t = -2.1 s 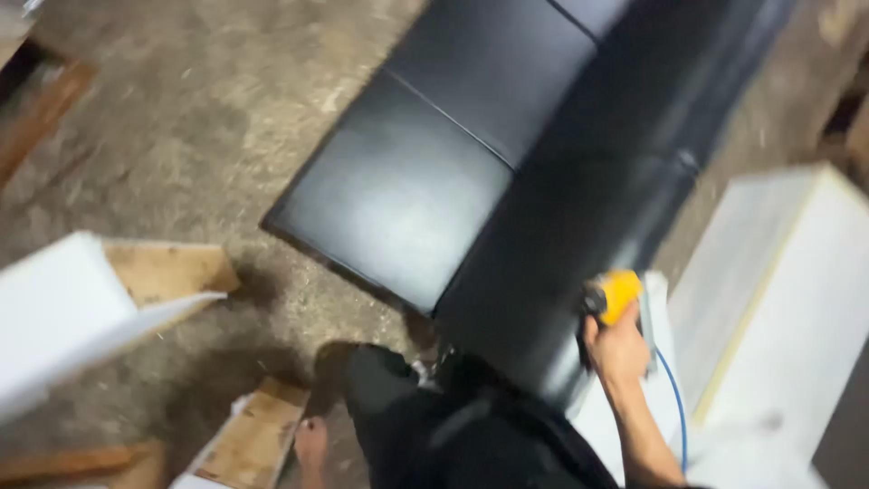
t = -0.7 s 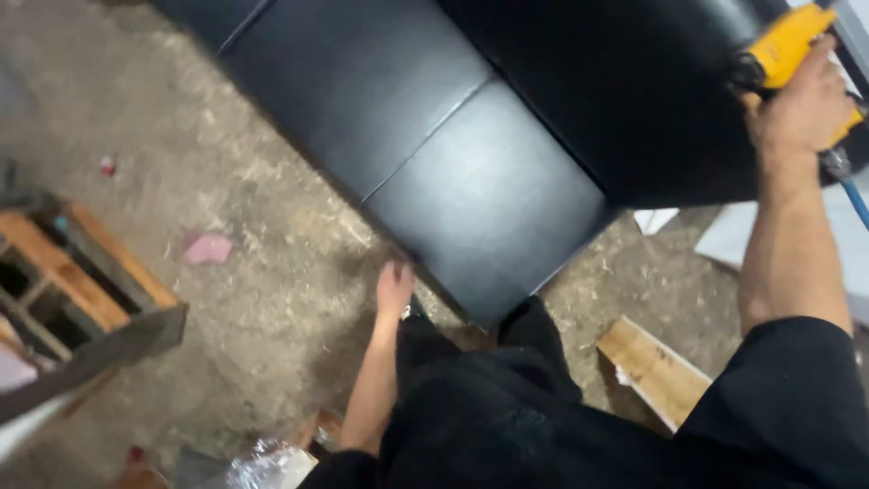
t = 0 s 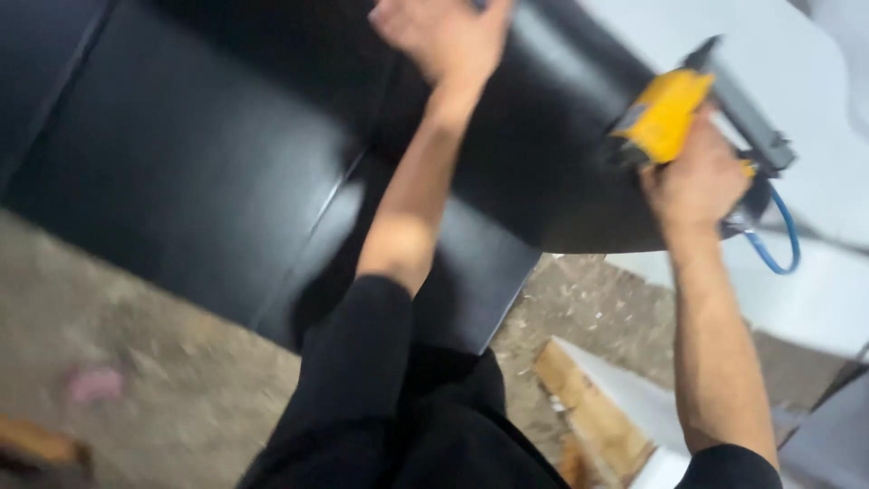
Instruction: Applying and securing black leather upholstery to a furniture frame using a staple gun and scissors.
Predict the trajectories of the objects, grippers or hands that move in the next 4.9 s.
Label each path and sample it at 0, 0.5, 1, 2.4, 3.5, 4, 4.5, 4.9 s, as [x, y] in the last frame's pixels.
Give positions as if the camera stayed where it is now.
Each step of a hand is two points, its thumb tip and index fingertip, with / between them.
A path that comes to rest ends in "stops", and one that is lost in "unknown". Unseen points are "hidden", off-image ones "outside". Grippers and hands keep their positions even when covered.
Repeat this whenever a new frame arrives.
black leather sofa with white foam base: [272, 122] [327, 107] [373, 95] [260, 61] [187, 178] [238, 175] [300, 51] [294, 52]
yellow pneumatic staple gun: [693, 129] hidden hidden [601, 324] [574, 456] [527, 454] [470, 453] [415, 451]
left hand: outside [241, 240]/[202, 238] [350, 272]/[294, 279] [176, 225]/[219, 214] [166, 340]/[196, 323] [203, 357]/[229, 343] [268, 228]/[287, 227] [41, 106]/[56, 130]

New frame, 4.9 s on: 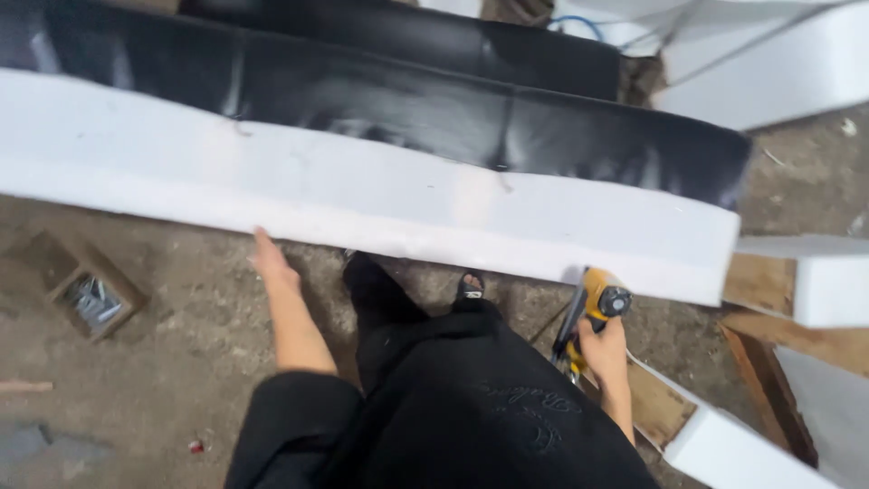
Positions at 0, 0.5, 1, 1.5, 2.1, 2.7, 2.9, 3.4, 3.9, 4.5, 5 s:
black leather sofa with white foam base: [367, 122] [392, 131] [413, 141] [420, 137] [424, 145] [418, 193] [412, 194] [405, 181] stops
yellow pneumatic staple gun: [591, 315] [535, 231] [548, 246] [548, 246] [548, 246] [548, 246] [548, 246] [568, 266] [600, 260] [665, 275] [665, 275]
left hand: [261, 225]/[264, 243] [191, 197]/[202, 202] [203, 223]/[212, 223] [161, 242]/[162, 250] [66, 205]/[85, 214] [81, 275]/[99, 279] [81, 274]/[84, 275] [195, 263]/[160, 256] [412, 176]/[405, 158] [567, 117]/[548, 136] [609, 148]/[609, 123]
right hand: [584, 319]/[596, 310] [493, 250]/[512, 246] [480, 256]/[470, 259] [370, 228]/[381, 225] [379, 235]/[376, 234] [390, 290]/[387, 306] [409, 325]/[417, 335] [547, 303]/[573, 296] [576, 280]/[599, 279] [609, 215]/[594, 218] [588, 205]/[582, 219]

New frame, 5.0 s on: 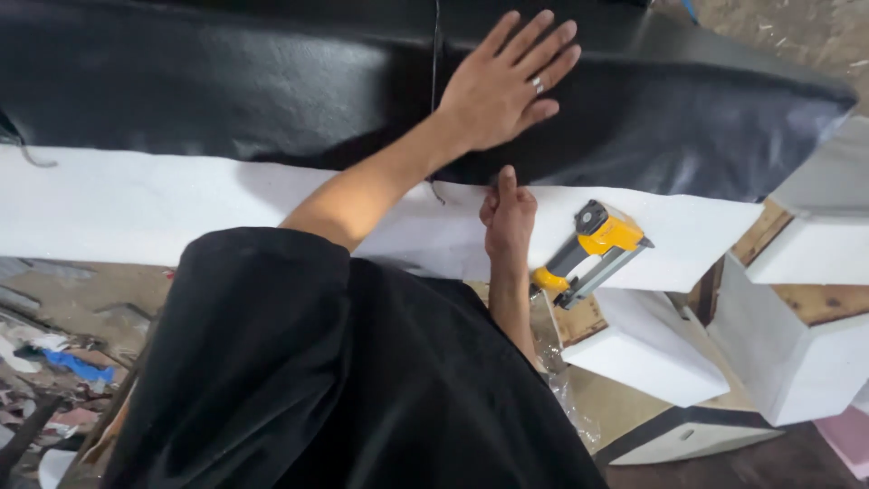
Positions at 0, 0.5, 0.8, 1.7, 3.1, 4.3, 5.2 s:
left hand: [554, 107]/[574, 49] [473, 181]/[469, 179] [480, 190]/[476, 183] [454, 86]/[447, 24] [121, 395]/[121, 387] outside outside
right hand: [515, 169]/[500, 189] [504, 181]/[490, 208] [508, 182]/[493, 203] [509, 183]/[495, 198] [88, 249]/[88, 236] outside outside

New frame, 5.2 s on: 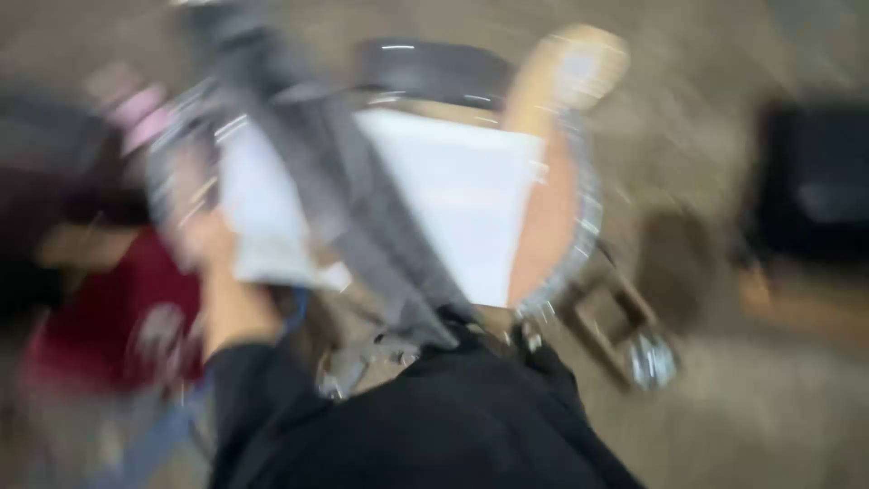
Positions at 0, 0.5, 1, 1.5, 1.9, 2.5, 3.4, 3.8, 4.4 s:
right hand: [713, 433]/[715, 421] outside outside outside outside outside outside outside outside

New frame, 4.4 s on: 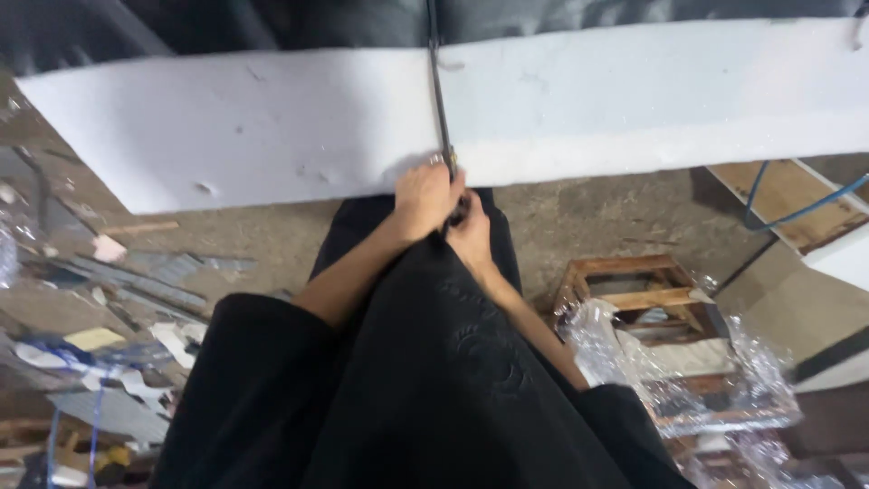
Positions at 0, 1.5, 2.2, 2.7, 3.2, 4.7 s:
large black scissors: [447, 147] [580, 274] [682, 226] [776, 125] [787, 119] [727, 121]
right hand: [437, 214]/[458, 190] [555, 274]/[564, 271] [634, 243]/[650, 231] [732, 184]/[739, 175] [738, 185]/[758, 162] [706, 176]/[705, 166]

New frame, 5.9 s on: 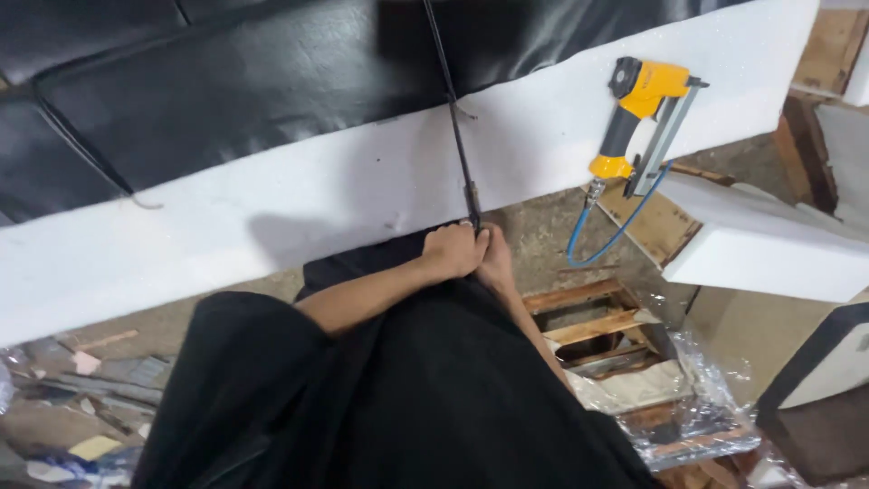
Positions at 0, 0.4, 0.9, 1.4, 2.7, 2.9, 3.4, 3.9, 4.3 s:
large black scissors: [468, 183] [457, 179] [460, 177] [543, 184] [561, 210] [476, 211] [299, 251] [225, 244] [217, 238]
left hand: [483, 231]/[467, 237] [470, 229]/[456, 227] [470, 221]/[459, 219] [448, 172]/[443, 158] [373, 177]/[361, 180] [302, 211]/[295, 212] [312, 334]/[314, 338] [195, 298]/[194, 289] [193, 225]/[198, 216]
right hand: [470, 236]/[481, 221] [464, 230]/[465, 225] [464, 221]/[462, 212] [518, 244]/[528, 219] [543, 269]/[562, 241] [468, 273]/[485, 234] [339, 301]/[336, 265] [250, 293]/[258, 257] [247, 291]/[259, 258]

